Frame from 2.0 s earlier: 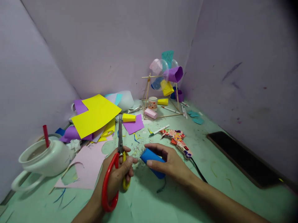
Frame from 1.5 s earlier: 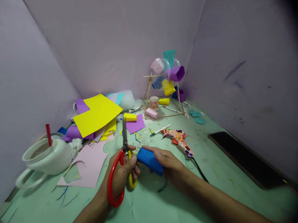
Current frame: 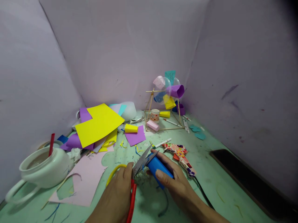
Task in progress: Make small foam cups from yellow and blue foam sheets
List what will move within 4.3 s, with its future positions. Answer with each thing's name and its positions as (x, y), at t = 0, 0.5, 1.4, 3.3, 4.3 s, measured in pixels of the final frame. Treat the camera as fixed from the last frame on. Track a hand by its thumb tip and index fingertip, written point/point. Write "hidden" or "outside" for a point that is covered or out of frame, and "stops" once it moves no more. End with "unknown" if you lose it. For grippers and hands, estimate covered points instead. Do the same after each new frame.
blue foam cup: (159, 170) (160, 170) (159, 170) (159, 179) (162, 181)
left hand: (131, 187)/(135, 165) (127, 186)/(134, 165) (124, 187)/(133, 168) unknown
right hand: (157, 171)/(152, 151) (156, 172)/(152, 151) (154, 175)/(151, 151) (156, 171)/(146, 160) (152, 174)/(148, 156)

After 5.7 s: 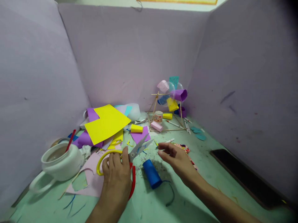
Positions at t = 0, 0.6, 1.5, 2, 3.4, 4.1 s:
red and yellow handled scissors: (129, 159) (121, 152) (128, 162) (136, 160) (116, 160) (116, 158)
blue foam cup: (152, 173) (152, 173) (156, 164) (159, 169) hidden (157, 184)
left hand: (121, 163)/(124, 149) (114, 159)/(115, 144) (142, 160)/(135, 156) (150, 158)/(143, 156) (116, 166)/(114, 158) (147, 164)/(154, 165)
right hand: (156, 152)/(157, 146) (144, 159)/(153, 171) (153, 167)/(151, 155) (153, 175)/(150, 160) unknown

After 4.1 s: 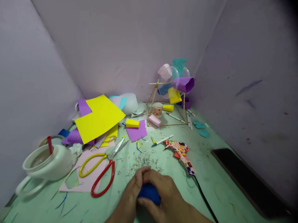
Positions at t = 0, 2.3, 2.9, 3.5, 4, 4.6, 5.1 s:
blue foam cup: (149, 194) hidden (125, 173) (142, 195) (149, 201) stops
yellow foam cup: (132, 123) (132, 121) (208, 195) (191, 202) (167, 198) (167, 199) (169, 205)
right hand: (142, 200)/(140, 184) (130, 123)/(131, 119) (201, 201)/(203, 179) (184, 210)/(187, 186) (166, 214)/(164, 193) (165, 214)/(165, 198) (163, 221)/(165, 185)

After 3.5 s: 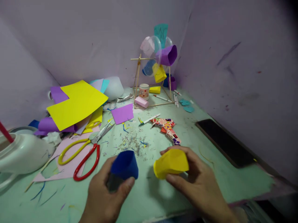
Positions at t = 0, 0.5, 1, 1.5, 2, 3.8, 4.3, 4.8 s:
blue foam cup: (123, 168) (132, 171) (133, 170) (133, 170) (123, 135) (117, 107) stops
yellow foam cup: (171, 164) (151, 169) (151, 169) (151, 172) (138, 128) (125, 105) stops
purple foam cup: (173, 83) (173, 83) (173, 83) (173, 83) (173, 83) (160, 107) (137, 143) (139, 144)
left hand: (133, 177)/(126, 162) (136, 180)/(134, 166) (138, 179)/(135, 167) (140, 182)/(131, 161) (126, 142)/(125, 133) (117, 143)/(114, 132) (130, 156)/(125, 136) (137, 156)/(131, 136)
right hand: (164, 172)/(168, 151) (150, 181)/(148, 164) (149, 182)/(149, 168) (147, 188)/(149, 156) (136, 140)/(138, 130) (168, 103)/(181, 101) (136, 156)/(133, 135) (138, 148)/(134, 139)

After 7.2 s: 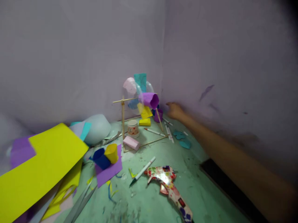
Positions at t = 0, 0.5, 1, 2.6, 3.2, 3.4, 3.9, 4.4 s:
blue foam cup: (101, 159) (101, 159) (115, 149) outside outside outside outside (96, 160)
yellow foam cup: (112, 154) (112, 156) (130, 151) outside (101, 216) (98, 221) outside (105, 151)
pink foam cup: (131, 143) hidden hidden (130, 147) outside outside outside (114, 151)
right hand: (161, 112)/(161, 110) (110, 165)/(101, 156) (121, 151)/(118, 151) (127, 147)/(128, 143) outside/(111, 209) outside/(113, 209) outside/(102, 219) (110, 152)/(112, 147)

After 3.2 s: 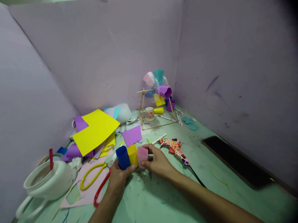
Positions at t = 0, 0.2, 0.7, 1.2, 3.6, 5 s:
blue foam cup: (123, 157) (124, 162) (124, 163) (126, 130) (124, 131) (124, 131)
yellow foam cup: (133, 155) (132, 155) (133, 157) (130, 126) (128, 126) (128, 126)
pink foam cup: (142, 156) (142, 156) (142, 156) (137, 126) (134, 127) (134, 127)
large notched yellow foam sheet: (96, 130) (96, 130) (96, 130) (96, 130) (96, 130) (84, 116)
left hand: (137, 163)/(132, 154) (136, 165)/(126, 150) (133, 163)/(126, 150) (135, 131)/(127, 123) (105, 164)/(105, 159) (78, 133)/(80, 131)
right hand: (143, 164)/(139, 151) (143, 165)/(140, 151) (142, 167)/(135, 154) (134, 126)/(134, 124) (188, 157)/(184, 158) (132, 130)/(130, 132)

